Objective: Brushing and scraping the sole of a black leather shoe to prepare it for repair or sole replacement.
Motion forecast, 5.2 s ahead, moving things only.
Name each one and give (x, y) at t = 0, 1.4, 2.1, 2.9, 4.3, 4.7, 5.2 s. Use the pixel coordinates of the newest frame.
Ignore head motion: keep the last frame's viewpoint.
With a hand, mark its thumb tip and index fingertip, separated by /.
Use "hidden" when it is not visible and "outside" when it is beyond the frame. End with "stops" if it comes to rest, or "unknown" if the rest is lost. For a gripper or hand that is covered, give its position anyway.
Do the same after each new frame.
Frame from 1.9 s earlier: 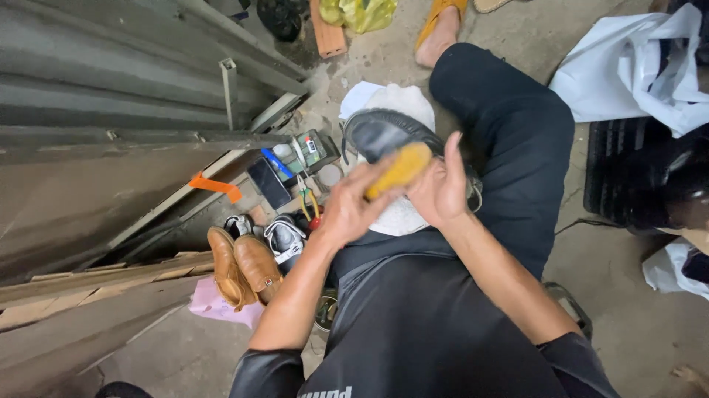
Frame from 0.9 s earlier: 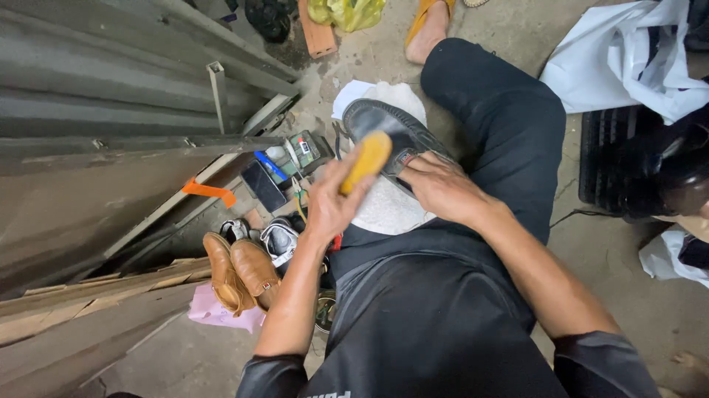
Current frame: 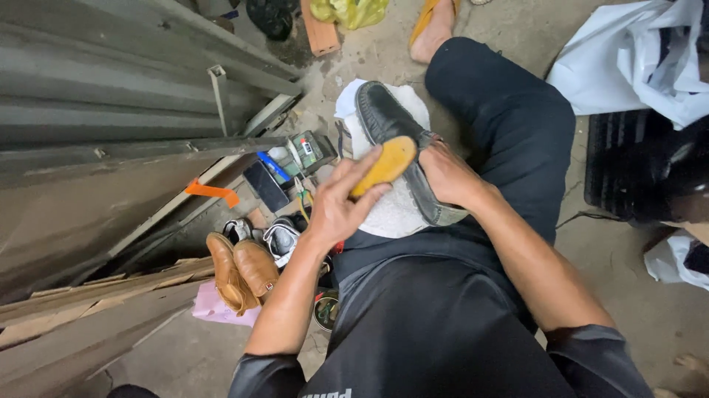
black leather shoe: (405, 149) (409, 146) (423, 138) (441, 108) (499, 102) (512, 117) (583, 137)
yellow wooden shoe brush: (383, 166) (376, 139) (407, 163) (421, 172) (406, 189) (397, 182) (389, 191)
left hand: (392, 189)/(383, 151) (387, 161)/(375, 125) (406, 187)/(401, 158) (424, 195)/(415, 154) (409, 205)/(399, 172) (405, 195)/(390, 160) (398, 206)/(382, 174)
right hand: (411, 161)/(419, 168) (418, 156)/(420, 168) (426, 125)/(424, 126) (439, 128)/(434, 126) (503, 120)/(497, 112) (517, 133)/(506, 128) (549, 147)/(536, 134)

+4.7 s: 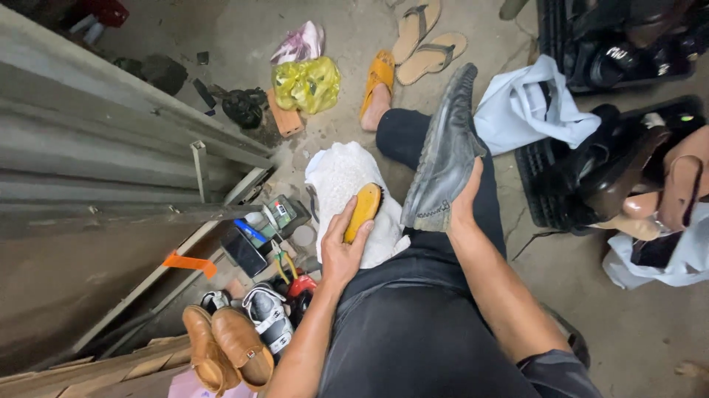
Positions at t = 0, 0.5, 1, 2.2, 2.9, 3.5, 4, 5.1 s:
black leather shoe: (445, 153) (496, 154) (460, 165) (367, 193) (372, 191) (373, 175) (367, 175) (364, 183)
yellow wooden shoe brush: (362, 212) (357, 222) (366, 221) (354, 207) (357, 187) (335, 182) (345, 200) (331, 187)
left hand: (371, 223)/(353, 195) (367, 235)/(348, 208) (376, 233)/(352, 201) (363, 218)/(349, 189) (366, 199)/(354, 174) (343, 189)/(327, 168) (355, 214)/(339, 187) (338, 200)/(320, 175)
right hand: (452, 164)/(443, 162) (475, 166)/(463, 159) (448, 175)/(440, 170) (361, 223)/(365, 229) (365, 216)/(368, 221) (386, 184)/(369, 186) (359, 167)/(352, 178) (380, 155)/(332, 174)

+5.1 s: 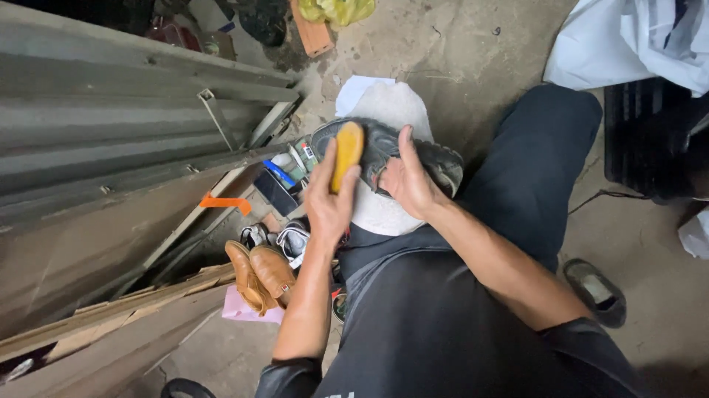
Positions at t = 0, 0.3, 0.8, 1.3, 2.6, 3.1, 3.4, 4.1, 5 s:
black leather shoe: (385, 155) (384, 161) (411, 163) (422, 165) (408, 195) (407, 192) (403, 191) (427, 165) (423, 167)
yellow wooden shoe brush: (347, 156) (350, 159) (322, 150) (344, 163) (381, 196) (362, 185) (350, 177) (342, 174) (339, 195)
left hand: (355, 171)/(334, 143) (359, 176)/(337, 147) (328, 161)/(308, 136) (351, 173)/(327, 145) (382, 208)/(368, 174) (365, 195)/(348, 165) (356, 185)/(336, 154) (340, 184)/(326, 158) (348, 195)/(335, 169)
right hand: (405, 125)/(350, 139) (392, 139)/(345, 149) (364, 192)/(364, 175) (368, 194)/(358, 180) (388, 130)/(365, 143) (393, 129)/(373, 141) (386, 130)/(366, 130) (368, 185)/(356, 159) (372, 195)/(366, 186)

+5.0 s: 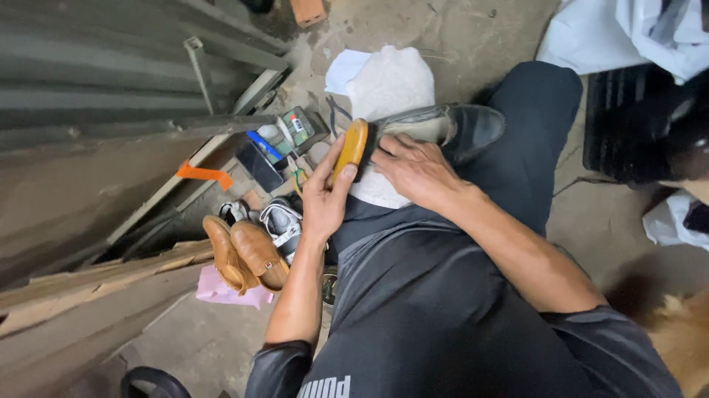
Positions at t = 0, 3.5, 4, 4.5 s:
black leather shoe: (434, 133) (449, 145) stops
yellow wooden shoe brush: (351, 153) (419, 132) stops

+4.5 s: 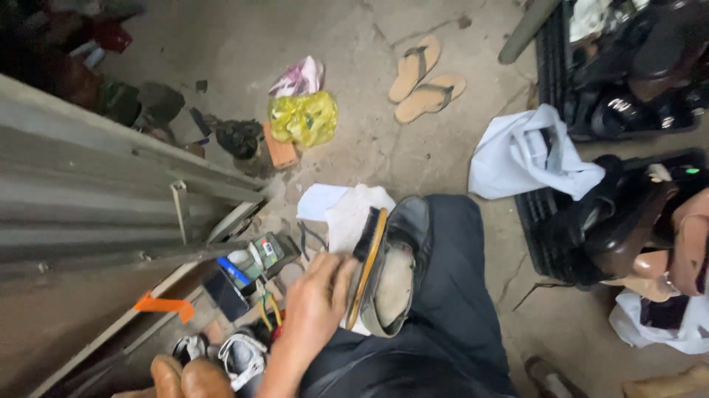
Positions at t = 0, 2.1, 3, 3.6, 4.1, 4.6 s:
black leather shoe: (397, 265) (390, 230) (405, 237) (406, 247) (408, 262) (413, 262)
yellow wooden shoe brush: (367, 263) (337, 225) (369, 250) (353, 230) (322, 237) (318, 238)
left hand: (353, 268)/(352, 265) (341, 283)/(340, 242) (349, 260)/(334, 228) (347, 253)/(327, 220) (315, 262)/(296, 232) (313, 259)/(297, 235)
right hand: (250, 376)/(278, 371) (378, 256)/(382, 235) (397, 198)/(362, 215) (390, 208)/(353, 220) (345, 280)/(335, 238) (349, 280)/(353, 232)

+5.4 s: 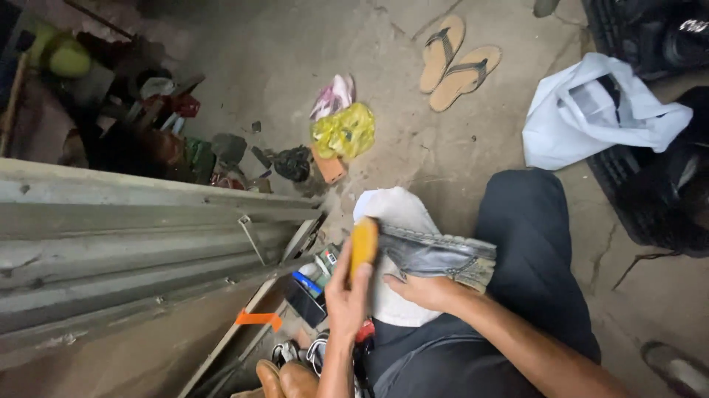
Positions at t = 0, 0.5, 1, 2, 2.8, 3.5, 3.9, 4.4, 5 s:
black leather shoe: (432, 254) (429, 262) (428, 248) (409, 268) (407, 273) (405, 246) (422, 240) (423, 241) (435, 246)
yellow wooden shoe brush: (362, 251) (388, 272) (353, 261) (384, 271) (373, 257) (327, 236) (353, 255) (359, 279) (391, 312)
left hand: (375, 273)/(356, 244) (388, 290)/(368, 256) (353, 283)/(338, 257) (381, 280)/(359, 251) (370, 265)/(350, 238) (336, 255)/(317, 232) (355, 272)/(340, 251) (359, 292)/(344, 272) (391, 326)/(385, 291)
right hand: (385, 275)/(384, 242) (380, 283)/(378, 248) (386, 276)/(378, 252) (382, 228)/(372, 222) (383, 235)/(373, 226) (365, 259)/(357, 224) (380, 264)/(375, 248) (384, 277)/(375, 261) (439, 268)/(430, 250)

